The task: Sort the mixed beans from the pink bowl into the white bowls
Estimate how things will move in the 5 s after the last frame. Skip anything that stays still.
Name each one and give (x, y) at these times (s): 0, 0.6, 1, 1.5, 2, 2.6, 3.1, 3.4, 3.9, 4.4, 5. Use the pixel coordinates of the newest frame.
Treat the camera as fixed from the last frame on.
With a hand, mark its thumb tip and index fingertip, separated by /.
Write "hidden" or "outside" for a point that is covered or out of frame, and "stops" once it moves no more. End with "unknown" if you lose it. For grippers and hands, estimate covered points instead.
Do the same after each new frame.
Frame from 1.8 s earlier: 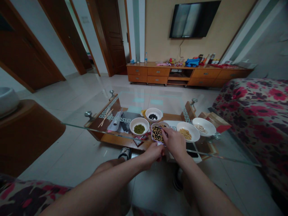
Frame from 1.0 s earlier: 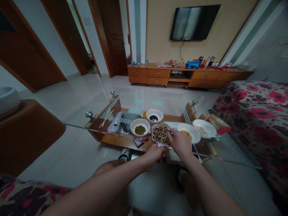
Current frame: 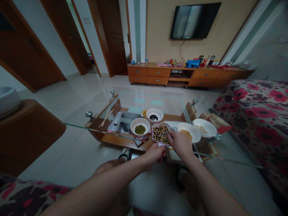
small metal spoon: (167, 134) (167, 133) (167, 132) (165, 133) (161, 133) stops
right hand: (169, 135)/(170, 137) (169, 135)/(169, 137) (169, 134)/(169, 134) (166, 133)/(166, 133) (161, 135)/(161, 134) stops

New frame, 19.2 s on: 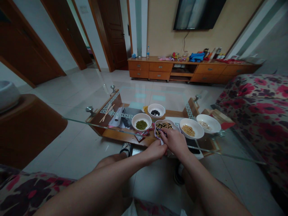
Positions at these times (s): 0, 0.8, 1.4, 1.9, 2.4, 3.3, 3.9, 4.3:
small metal spoon: (162, 131) (161, 131) (161, 131) (161, 130) (162, 131) (162, 131) (161, 117) (169, 125)
right hand: (161, 132)/(161, 131) (161, 132)/(161, 132) (161, 132)/(161, 132) (162, 131)/(162, 133) (162, 131)/(163, 134) (163, 132)/(164, 134) (162, 117)/(162, 117) (168, 124)/(168, 124)

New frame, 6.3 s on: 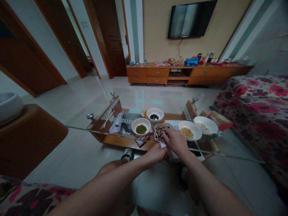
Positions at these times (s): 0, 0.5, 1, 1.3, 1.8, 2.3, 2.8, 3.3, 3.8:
small metal spoon: (163, 131) (157, 130) (170, 135) (169, 136) (168, 136) (169, 136) (168, 136) (168, 136) (187, 127)
right hand: (163, 132)/(163, 132) (157, 130)/(156, 129) (169, 135)/(170, 137) (168, 137)/(169, 139) (167, 137)/(168, 139) (168, 137)/(169, 139) (168, 137)/(169, 139) (167, 137)/(168, 138) (188, 128)/(188, 128)

